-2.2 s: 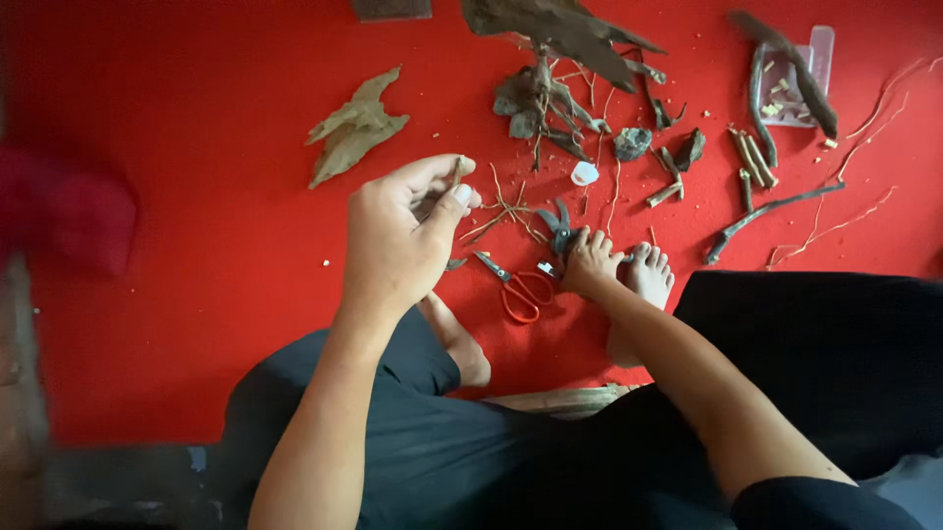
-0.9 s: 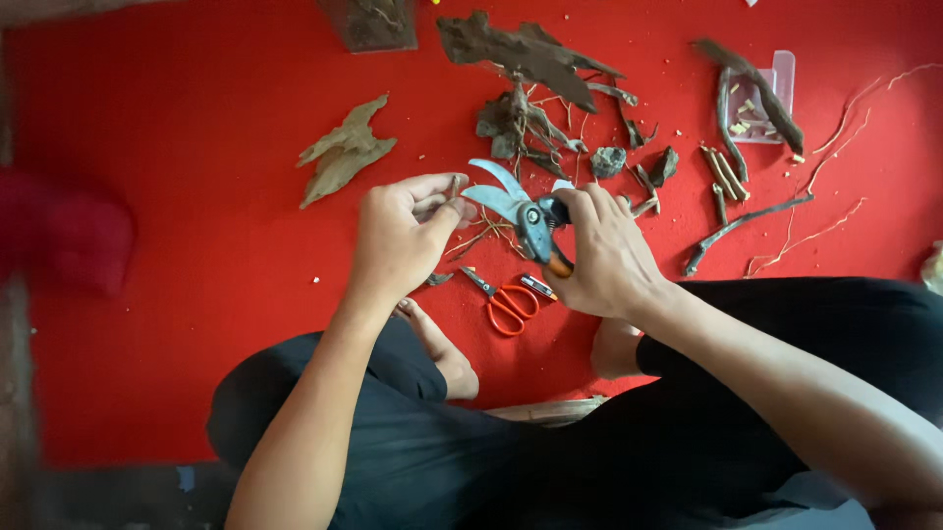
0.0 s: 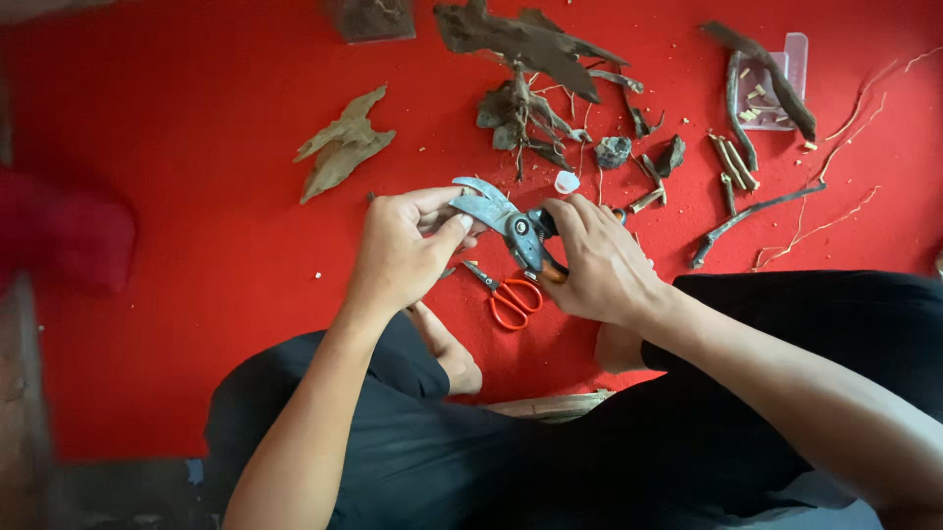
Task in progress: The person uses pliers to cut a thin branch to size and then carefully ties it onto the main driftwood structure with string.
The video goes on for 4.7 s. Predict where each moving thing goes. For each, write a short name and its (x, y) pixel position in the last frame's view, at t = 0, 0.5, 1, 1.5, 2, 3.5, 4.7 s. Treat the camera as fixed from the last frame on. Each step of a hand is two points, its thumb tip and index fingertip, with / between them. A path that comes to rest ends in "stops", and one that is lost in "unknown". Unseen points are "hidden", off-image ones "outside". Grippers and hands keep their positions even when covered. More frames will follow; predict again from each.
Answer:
right hand: (541, 273)/(541, 207) (544, 277)/(542, 206) (545, 269)/(537, 210) (551, 266)/(539, 191) (548, 266)/(545, 199) (564, 248)/(550, 174) (568, 245)/(549, 179)

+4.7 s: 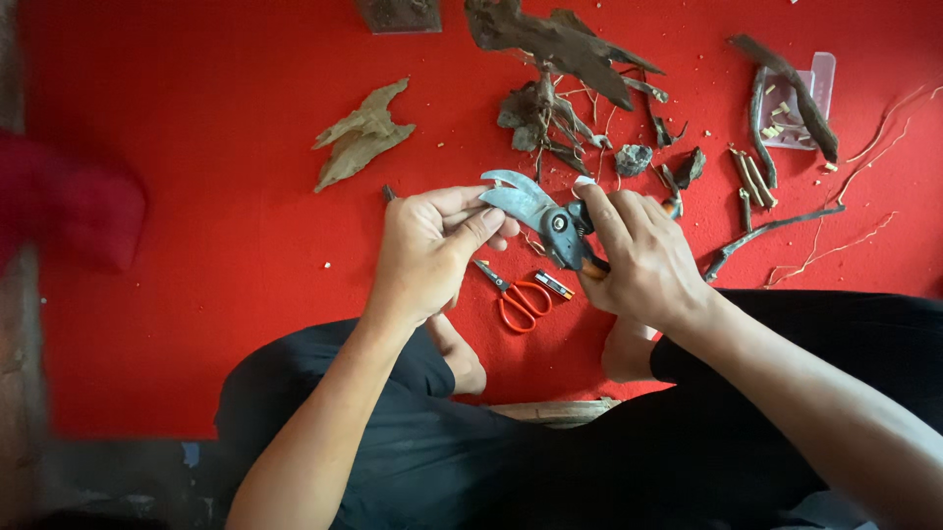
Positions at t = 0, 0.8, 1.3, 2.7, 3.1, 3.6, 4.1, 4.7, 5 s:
pruning shears with black and orange handles: (564, 236) (599, 219) (575, 237) (578, 240) (577, 241) (599, 224) (568, 267) (555, 276) (555, 276)
thin forked tan twig: (464, 216) (491, 235) (474, 232) (470, 242) (469, 245) (486, 214) (490, 216) (496, 221) (496, 221)
left hand: (500, 211)/(507, 193) (460, 203)/(497, 179) (505, 218)/(522, 231) (498, 226)/(517, 226) (499, 228)/(518, 233) (500, 223)/(494, 198) (512, 227)/(502, 194) (521, 231)/(509, 206) (520, 232)/(510, 210)
right hand: (593, 252)/(582, 185) (602, 241)/(598, 170) (599, 256)/(586, 190) (601, 254)/(587, 181) (604, 250)/(589, 186) (578, 268)/(577, 242) (551, 307)/(545, 277) (543, 316)/(533, 264) (542, 311)/(534, 271)

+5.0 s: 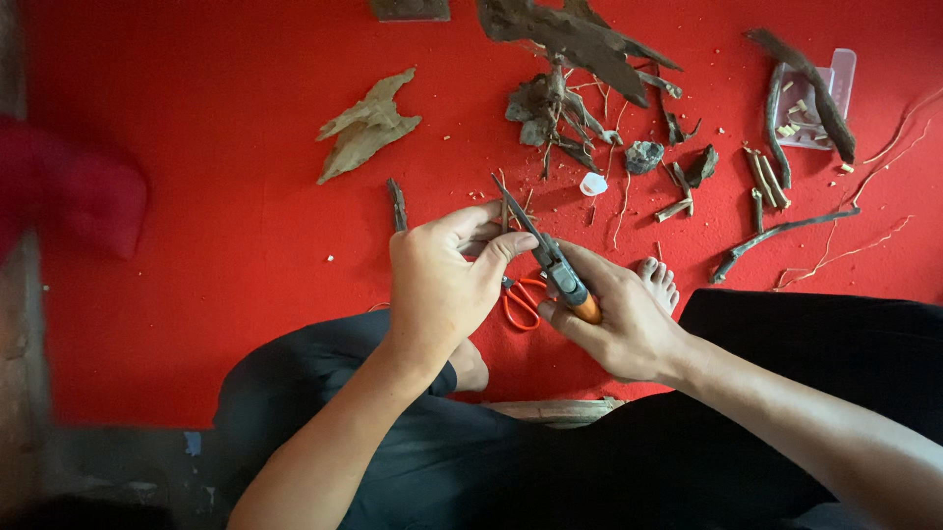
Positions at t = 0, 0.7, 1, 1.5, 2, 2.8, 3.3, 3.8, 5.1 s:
pruning shears with black and orange handles: (563, 277) (572, 274) (580, 275) (571, 276) (572, 281) (577, 281) (584, 281) (581, 280) (633, 249)
thin forked tan twig: (504, 221) (503, 222) (504, 221) (506, 223) (506, 226) (495, 282) (495, 287) (494, 292) (535, 246)
left hand: (529, 232)/(519, 210) (534, 234)/(523, 218) (538, 233)/(518, 214) (537, 234)/(518, 219) (533, 233)/(514, 220) (531, 229)/(518, 223) (517, 218)/(518, 229) (512, 220)/(515, 232) (544, 248)/(559, 261)
right hand: (549, 312)/(541, 272) (561, 306)/(550, 267) (553, 315)/(547, 285) (548, 317)/(540, 276) (544, 319)/(538, 285) (544, 324)/(548, 300) (543, 324)/(534, 270) (541, 328)/(533, 260) (549, 303)/(559, 273)

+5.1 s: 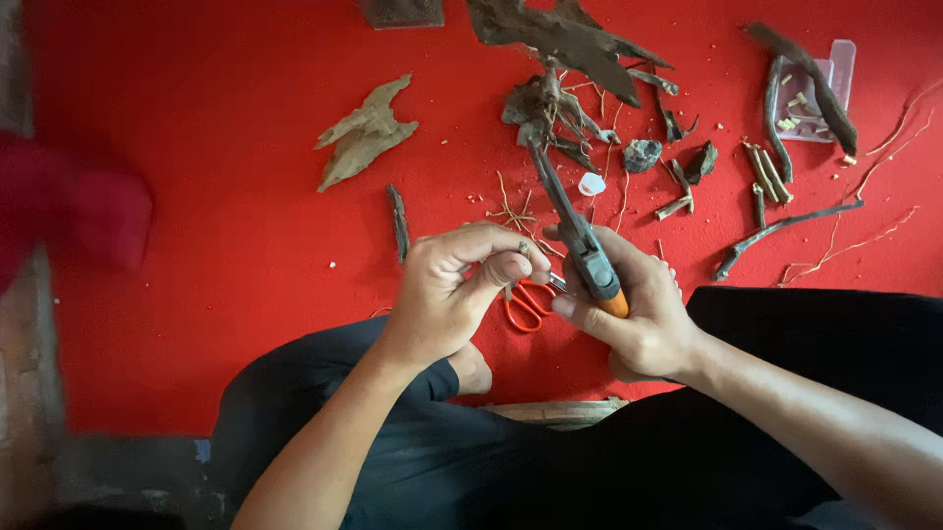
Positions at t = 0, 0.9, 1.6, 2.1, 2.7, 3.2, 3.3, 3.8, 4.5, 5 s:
pruning shears with black and orange handles: (592, 264) (521, 295) (511, 216) (584, 230) (572, 243) stops
thin forked tan twig: (523, 252) (430, 259) (431, 214) (392, 219) (457, 188) (450, 183) (445, 181) (473, 222) (516, 255) (518, 271)
red-handled scissors: (523, 300) (523, 300) (523, 300) (523, 300) (521, 296) (529, 274) (532, 262) (495, 419) (577, 366) (585, 348)
left hand: (532, 254)/(547, 266) (436, 205)/(462, 206) (418, 181)/(444, 176) (415, 185)/(447, 187) (455, 188)/(484, 180) (447, 184)/(472, 175) (441, 183)/(468, 174) (476, 216)/(501, 206) (532, 255)/(542, 239) (546, 277)/(557, 252)
right hand: (542, 307)/(551, 277) (543, 297)/(570, 252) (540, 251)/(559, 215) (572, 249)/(585, 229) (519, 300)/(521, 283) (534, 280)/(537, 274) (532, 263)/(538, 258) (574, 253)/(584, 277) (555, 272)/(588, 309) (561, 277)/(598, 310)

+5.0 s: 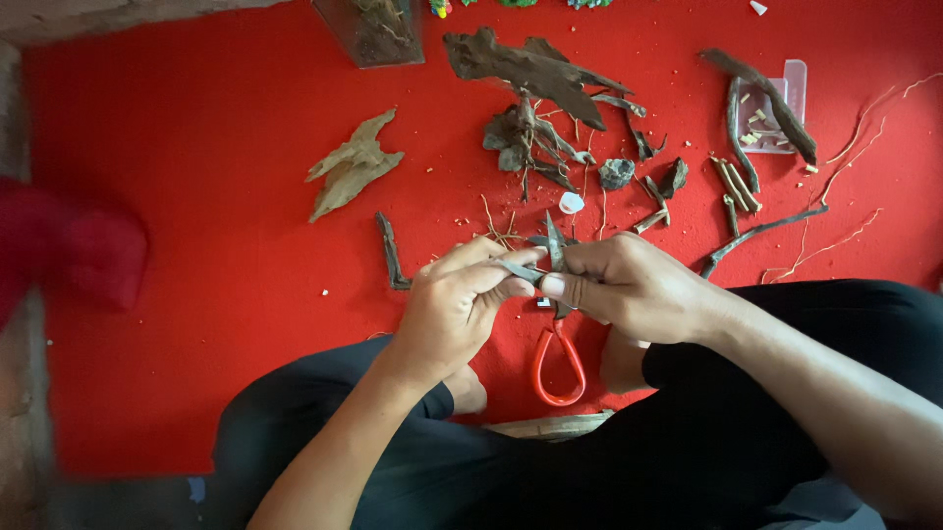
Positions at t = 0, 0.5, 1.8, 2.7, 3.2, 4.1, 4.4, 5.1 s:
thin forked tan twig: (508, 275) (508, 279) (501, 255) (502, 259) (441, 219) (484, 252) (571, 295) (805, 184)
red-handled scissors: (558, 311) (547, 311) (549, 306) (549, 287) (529, 290) (505, 323) stops
left hand: (534, 279)/(543, 256) (530, 277)/(534, 272) (516, 256)/(521, 244) (498, 255)/(509, 253) (435, 214)/(450, 200) (477, 217)/(480, 205) (549, 262)/(549, 248) (505, 124)/(498, 111)
right hand: (549, 281)/(585, 311) (549, 291)/(584, 306) (549, 278)/(566, 304) (538, 268)/(561, 280) (510, 277)/(529, 279) (492, 210)/(468, 246) (553, 283)/(536, 291) (847, 137)/(835, 112)

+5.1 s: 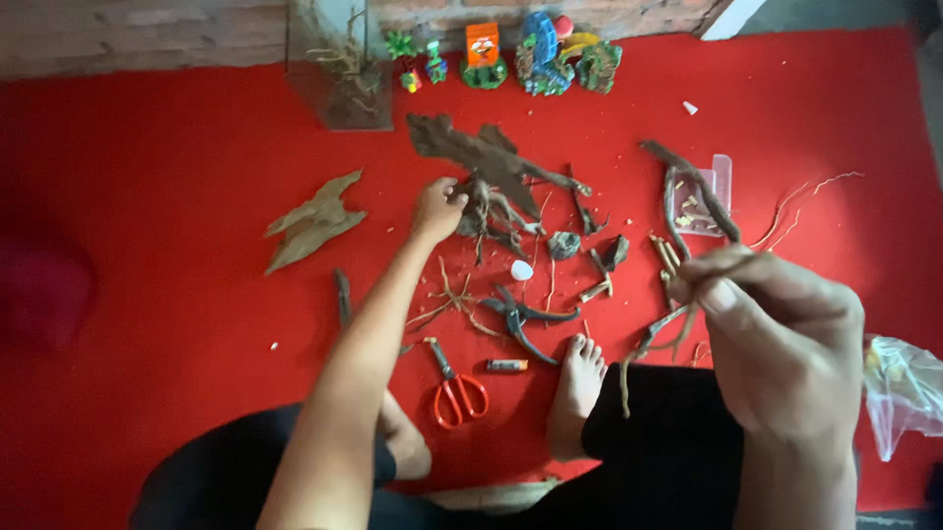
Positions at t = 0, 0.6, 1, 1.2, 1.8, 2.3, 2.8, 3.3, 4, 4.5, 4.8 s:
thin forked tan twig: (681, 331) (702, 310) (695, 355) (682, 376) (597, 388) (527, 365) (515, 332) (494, 312) (546, 336) (554, 322) (544, 340)
driftwood tree structure with flat bark top: (480, 178) (478, 172) (456, 84) (444, 57) (403, 99) (367, 201) (393, 189) (408, 195) (379, 178) (393, 176) (397, 183)
left hand: (463, 197)/(459, 184) (486, 178)/(487, 181) (476, 76)/(473, 112) (466, 50)/(451, 92) (459, 134)/(440, 123) (402, 224)/(394, 243) (452, 199)/(434, 193) (464, 208)/(453, 186) (419, 187)/(433, 213) (422, 199)/(445, 226) (423, 202)/(446, 224)
right hand: (711, 297)/(703, 273) (735, 293)/(726, 270) (719, 337)/(717, 314) (710, 345)/(705, 334) (580, 306)/(585, 272) (477, 295)/(465, 274) (468, 252)/(463, 235) (461, 249)/(463, 230) (512, 265)/(489, 250) (493, 267)/(485, 261) (477, 282)/(466, 265)

